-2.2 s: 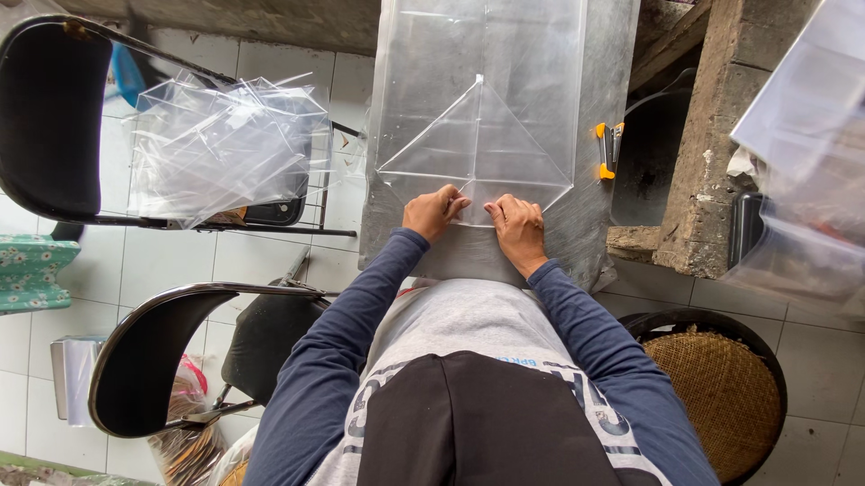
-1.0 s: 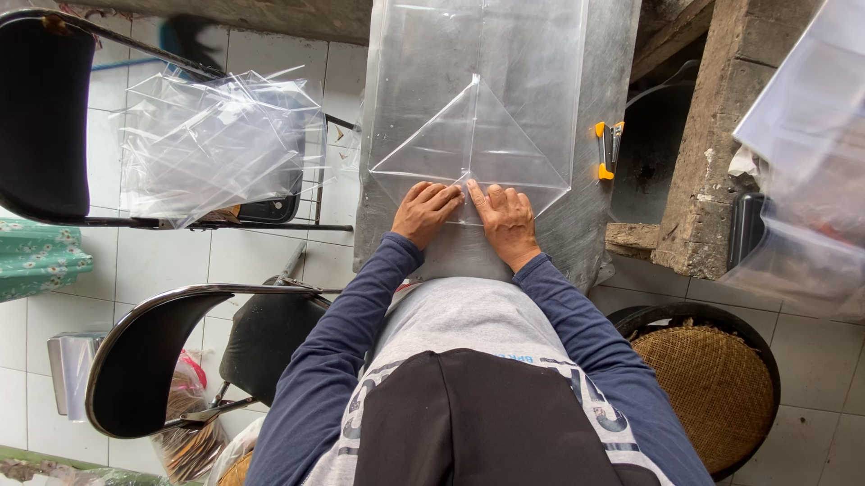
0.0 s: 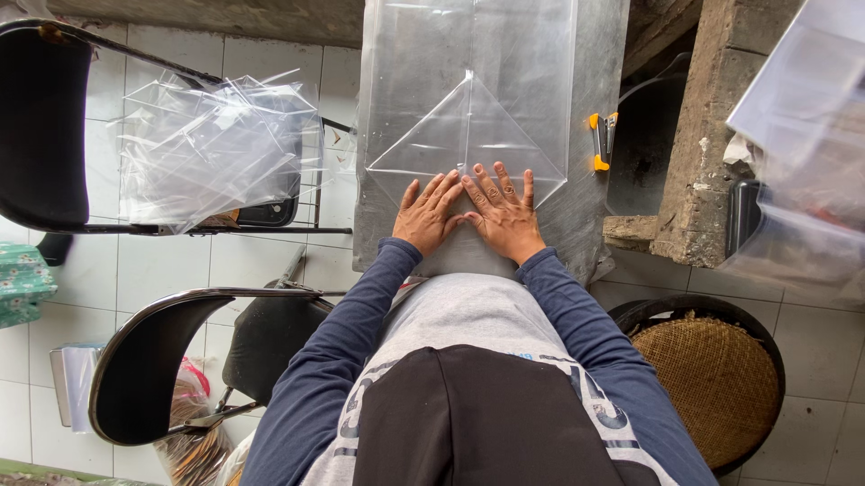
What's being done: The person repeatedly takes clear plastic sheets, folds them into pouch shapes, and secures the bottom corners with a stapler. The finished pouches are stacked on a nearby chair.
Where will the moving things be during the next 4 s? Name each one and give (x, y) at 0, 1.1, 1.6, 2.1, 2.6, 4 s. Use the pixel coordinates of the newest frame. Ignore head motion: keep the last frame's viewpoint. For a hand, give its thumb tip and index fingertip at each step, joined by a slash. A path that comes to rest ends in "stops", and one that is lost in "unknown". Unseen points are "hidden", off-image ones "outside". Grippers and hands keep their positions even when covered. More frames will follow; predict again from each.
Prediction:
left hand: (464, 219)/(461, 185) (430, 154)/(467, 162) (423, 137)/(464, 143) (455, 159)/(456, 158) (460, 170)/(455, 160) (463, 189)/(456, 177)
right hand: (471, 215)/(465, 182) (508, 131)/(511, 117) (464, 99)/(465, 96) (460, 202)/(468, 183) (485, 157)/(519, 134) (473, 175)/(492, 131)

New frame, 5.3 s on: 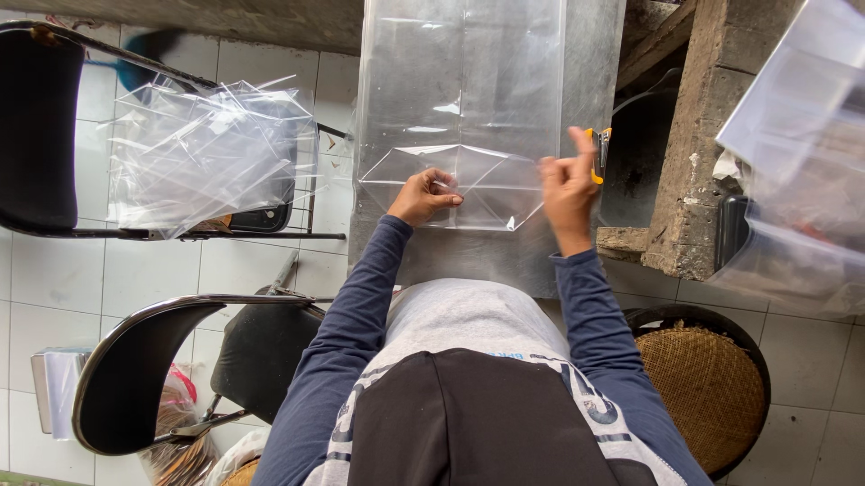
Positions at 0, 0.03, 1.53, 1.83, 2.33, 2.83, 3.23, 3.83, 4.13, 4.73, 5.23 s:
yellow and black stapler: (597, 155) (597, 155) (473, 189) (473, 192) (474, 189) (469, 191) (465, 190) (489, 188) (484, 191) (484, 197) (477, 187)
left hand: (458, 197)/(454, 183) (457, 197)/(453, 183) (453, 196)/(447, 180) (454, 198)/(451, 184) (457, 199)/(453, 187) (432, 167)/(452, 182) (439, 174)/(454, 185) (454, 187)/(458, 182) (457, 192)/(459, 187) (463, 197)/(460, 193) (441, 173)/(456, 184)
right hand: (548, 159)/(575, 132) (563, 156)/(591, 130) (477, 195)/(471, 191) (472, 201)/(473, 191) (472, 194)/(473, 190) (467, 197)/(469, 191) (464, 197)/(465, 195) (487, 195)/(483, 188) (484, 199)/(480, 192) (477, 199)/(478, 196) (478, 191)/(474, 186)

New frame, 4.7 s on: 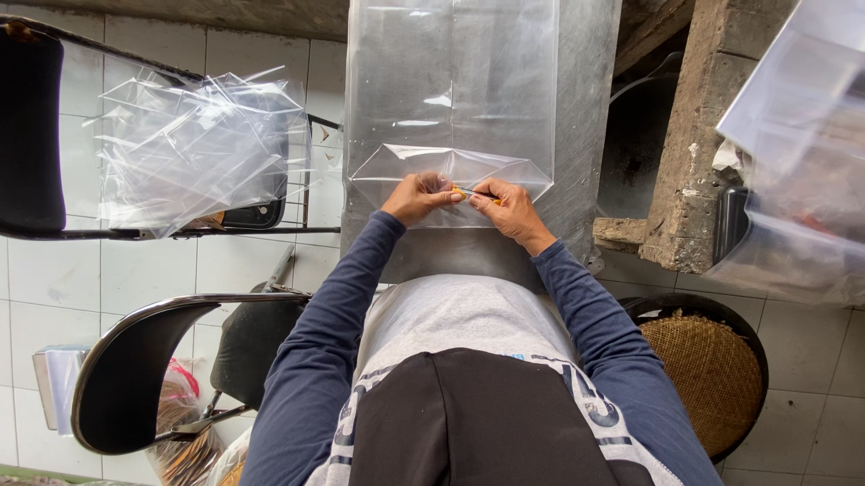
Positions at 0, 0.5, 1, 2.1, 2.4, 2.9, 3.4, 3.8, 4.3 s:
yellow and black stapler: (477, 196) (470, 186) (473, 188) (470, 207) (469, 204) (469, 202) (577, 155) stops
left hand: (457, 196)/(454, 192) (434, 172)/(450, 182) (450, 180)/(452, 187) (443, 201)/(445, 192) (444, 202)/(446, 190) (450, 202)/(452, 190) (441, 183)/(418, 168) (445, 189)/(430, 155) (444, 190)/(429, 152)
right hand: (471, 198)/(472, 195) (472, 190)/(467, 185) (466, 191)/(465, 191) (468, 211)/(466, 206) (467, 206)/(467, 205) (465, 205)/(469, 202) (567, 159)/(582, 159) (465, 209)/(468, 179) (482, 179)/(515, 144)

